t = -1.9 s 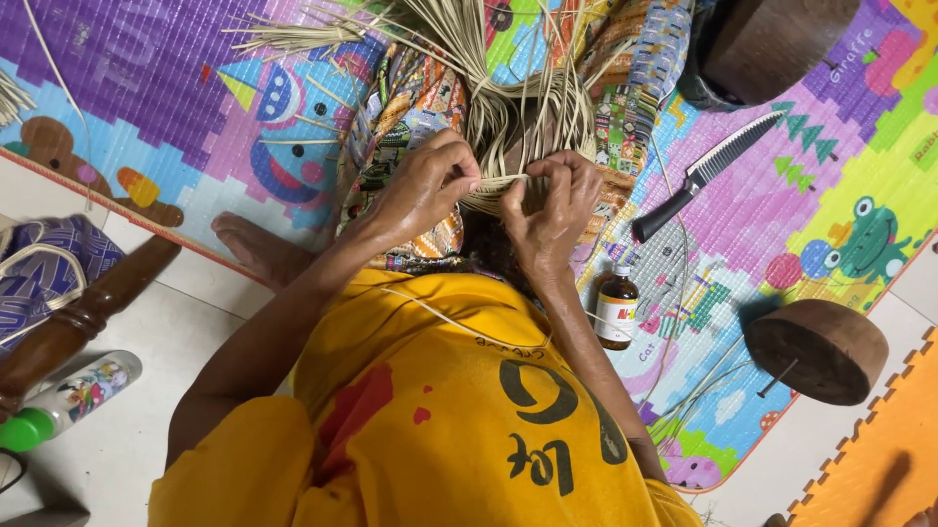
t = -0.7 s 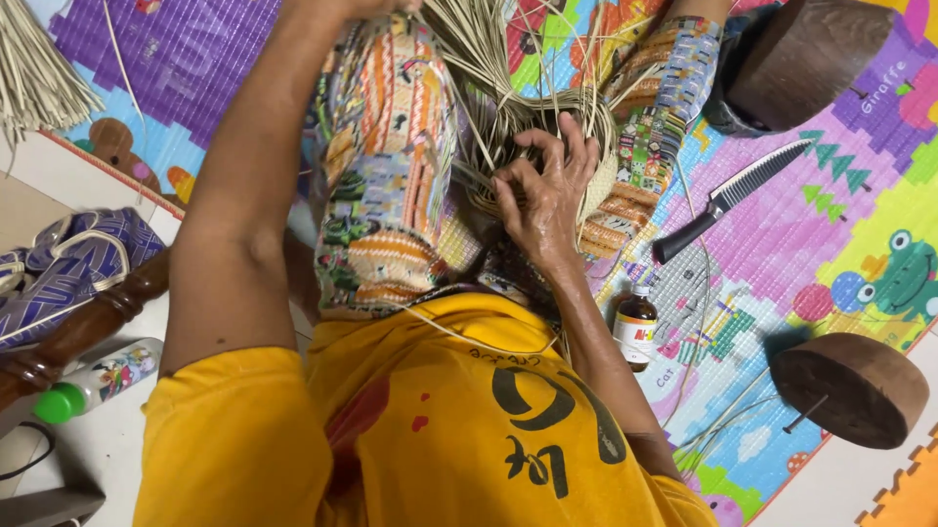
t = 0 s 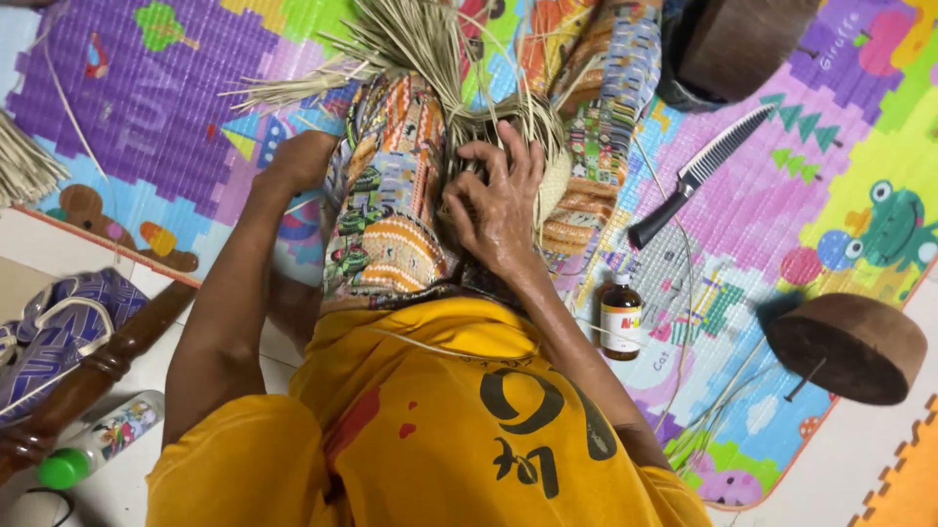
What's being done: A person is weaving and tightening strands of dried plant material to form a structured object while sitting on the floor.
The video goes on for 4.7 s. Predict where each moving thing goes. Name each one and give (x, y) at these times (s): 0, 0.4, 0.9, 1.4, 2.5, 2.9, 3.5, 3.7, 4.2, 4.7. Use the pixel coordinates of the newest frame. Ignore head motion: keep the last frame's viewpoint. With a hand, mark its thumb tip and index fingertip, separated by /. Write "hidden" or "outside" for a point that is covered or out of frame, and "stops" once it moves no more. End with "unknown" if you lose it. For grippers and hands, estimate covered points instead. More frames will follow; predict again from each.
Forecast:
partly woven straw basket on wooden mold: (507, 173) (508, 169) (510, 169) (503, 163) (503, 167) (508, 165) (506, 164) (506, 156) (482, 166) (482, 179)
left hand: (323, 160)/(331, 160) (358, 132)/(374, 120) (498, 142)/(494, 128) (499, 111)/(489, 123) (526, 129)/(502, 109) (541, 117)/(519, 105) (551, 131)/(523, 128) (577, 129)/(559, 110) (560, 79)/(552, 62) (675, 351)/(683, 345)
right hand: (444, 190)/(456, 203) (464, 189)/(465, 187) (516, 276)/(532, 260) (485, 207)/(537, 165) (512, 191)/(542, 161) (518, 190)/(539, 169) (511, 198)/(540, 147) (518, 196)/(539, 154) (504, 201)/(522, 153) (506, 195)/(504, 166)

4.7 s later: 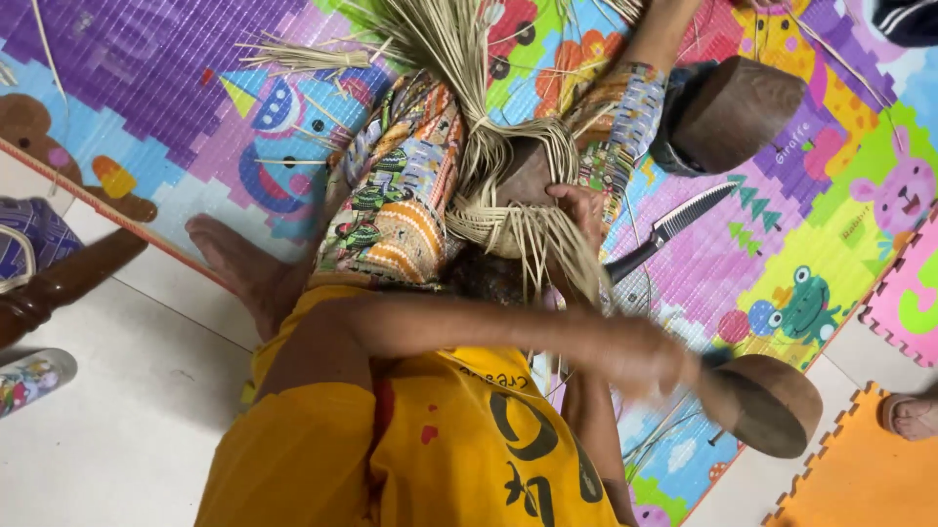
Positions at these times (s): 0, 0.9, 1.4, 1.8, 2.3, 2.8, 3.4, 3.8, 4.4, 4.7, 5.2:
partly woven straw basket on wooden mold: (516, 190) (526, 180) stops
left hand: (665, 381)/(671, 377) (503, 191)/(509, 183) (509, 194)/(515, 185) (513, 200)/(520, 193) (515, 200)/(524, 187) (520, 194)/(526, 189) (519, 206)/(527, 196) (523, 205)/(531, 187) (536, 204)/(530, 197) (525, 209)/(546, 185) (537, 201)/(546, 183)
right hand: (531, 210)/(538, 183) (518, 207)/(511, 198) (510, 213)/(518, 207) (534, 198)/(530, 198) (525, 193)/(532, 190) (529, 210)/(539, 221) (539, 217)/(544, 222) (542, 203)/(543, 199) (539, 223)/(545, 210) (551, 194)/(557, 190) (553, 198)/(558, 192)

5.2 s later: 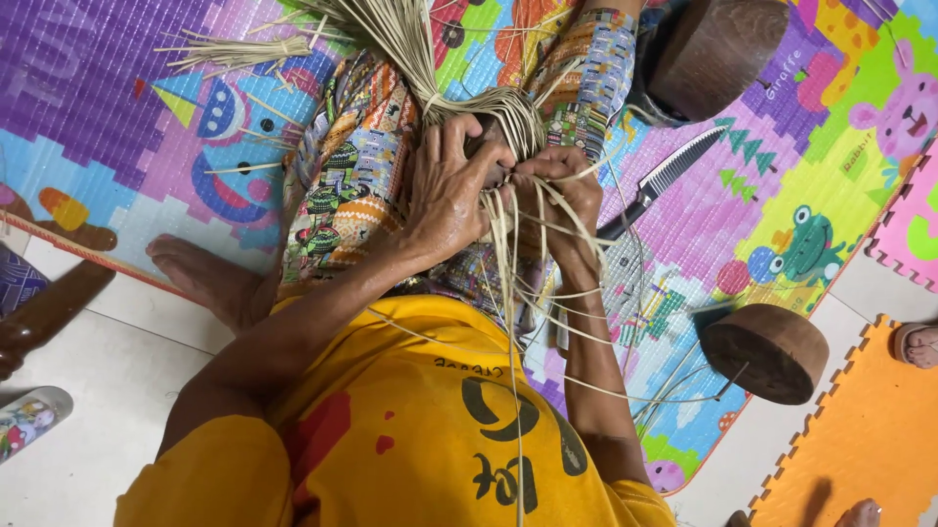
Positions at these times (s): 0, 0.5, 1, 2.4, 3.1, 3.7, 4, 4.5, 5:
left hand: (500, 189)/(504, 171) (512, 185)/(502, 170) (513, 185)/(509, 173) (543, 99)/(548, 102) (539, 80)/(539, 43) (509, 273)/(509, 250) (510, 268)/(511, 252) (532, 184)/(530, 173) (521, 177)/(522, 182)
right hand: (516, 182)/(520, 175) (529, 181)/(529, 182) (535, 197)/(540, 185) (556, 332)/(543, 310) (603, 327)/(656, 302) (527, 186)/(525, 176) (525, 175)/(525, 173) (543, 171)/(547, 173) outside

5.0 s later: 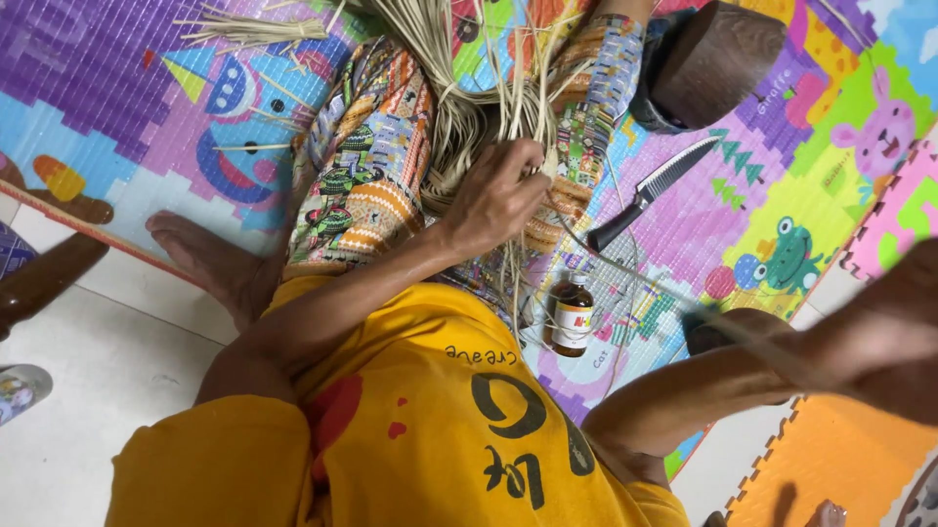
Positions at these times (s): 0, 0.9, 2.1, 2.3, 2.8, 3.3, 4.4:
partly woven straw basket on wooden mold: (492, 161) (499, 146) (524, 155) (527, 147) (528, 161) (520, 165) (515, 165)
left hand: (539, 179)/(539, 184) (421, 169)/(421, 169) (287, 103)/(286, 101) (306, 101)/(316, 102) (492, 162)/(491, 157) (497, 176)/(511, 119) (545, 124)/(527, 109)
right hand: outside (455, 160)/(462, 168) (459, 167)/(472, 176) (456, 160)/(469, 169) (545, 224)/(578, 211) (523, 211)/(569, 165) (540, 190)/(564, 161)

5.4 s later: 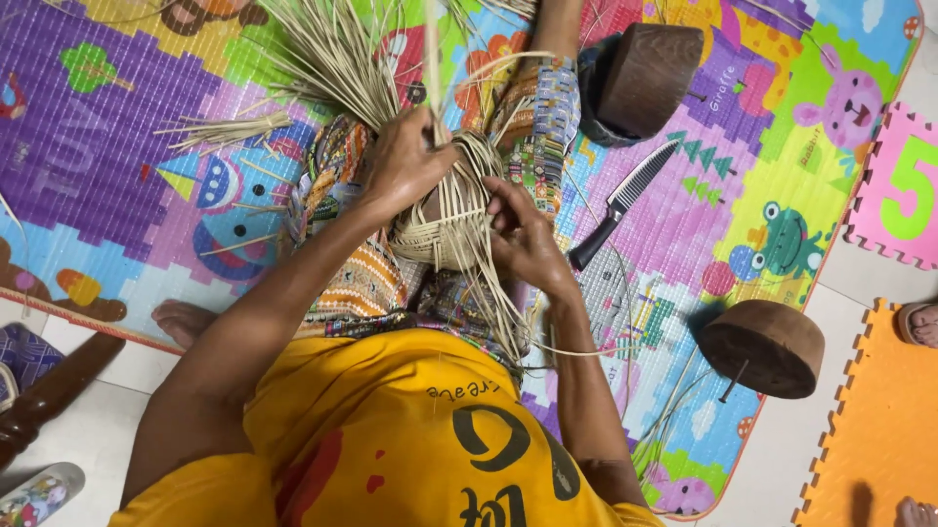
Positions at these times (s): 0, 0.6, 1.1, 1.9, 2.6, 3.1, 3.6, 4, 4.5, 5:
left hand: (447, 147)/(439, 146) (443, 147)/(435, 160) (504, 183)/(496, 181) (543, 401)/(588, 383) (432, 228)/(431, 187) (438, 225)/(436, 217) (438, 225)/(441, 209) (442, 223)/(438, 223) (440, 224)/(443, 218) (447, 221)/(445, 214)
right hand: (479, 237)/(484, 182) (463, 155)/(463, 152) (517, 169)/(520, 169) (471, 251)/(493, 198) (435, 218)/(440, 215) (439, 242)/(449, 246) (452, 213)/(453, 209) (449, 238)/(459, 245) (457, 225)/(461, 227) (456, 227)/(460, 229)

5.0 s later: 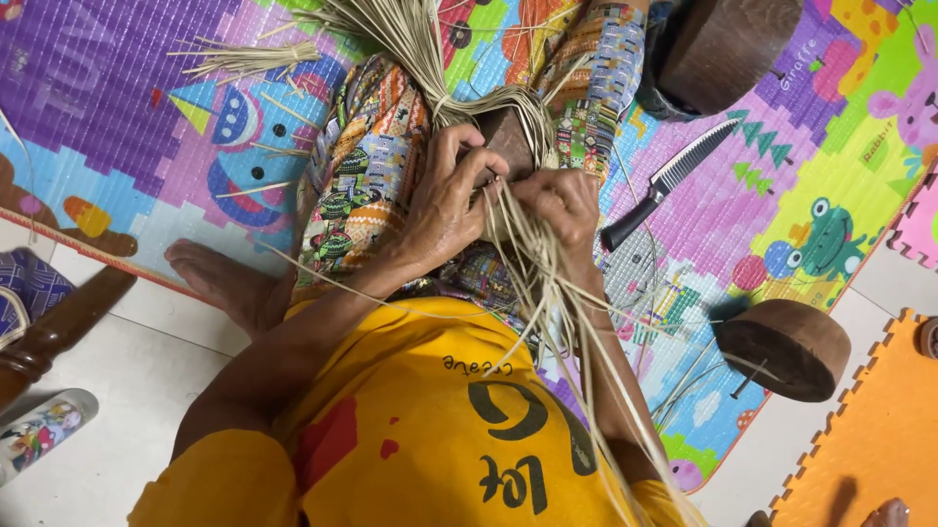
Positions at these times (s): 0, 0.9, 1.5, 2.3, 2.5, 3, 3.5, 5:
partly woven straw basket on wooden mold: (495, 164) (491, 169) (488, 165) (494, 164) (494, 165) (493, 165) (489, 164) (514, 176)
left hand: (499, 181)/(499, 174) (502, 184)/(504, 176) (505, 184)/(514, 164) (525, 183)/(513, 180) (514, 188)/(515, 166) (525, 183)/(516, 178) (523, 180)/(523, 173) (530, 20)/(543, 28)
right hand: (509, 188)/(512, 191) (523, 204)/(523, 193) (534, 181)/(529, 178) (523, 206)/(526, 196) (523, 184)/(527, 175) (523, 213)/(530, 200) (539, 189)/(540, 185) (590, 412)/(562, 402)

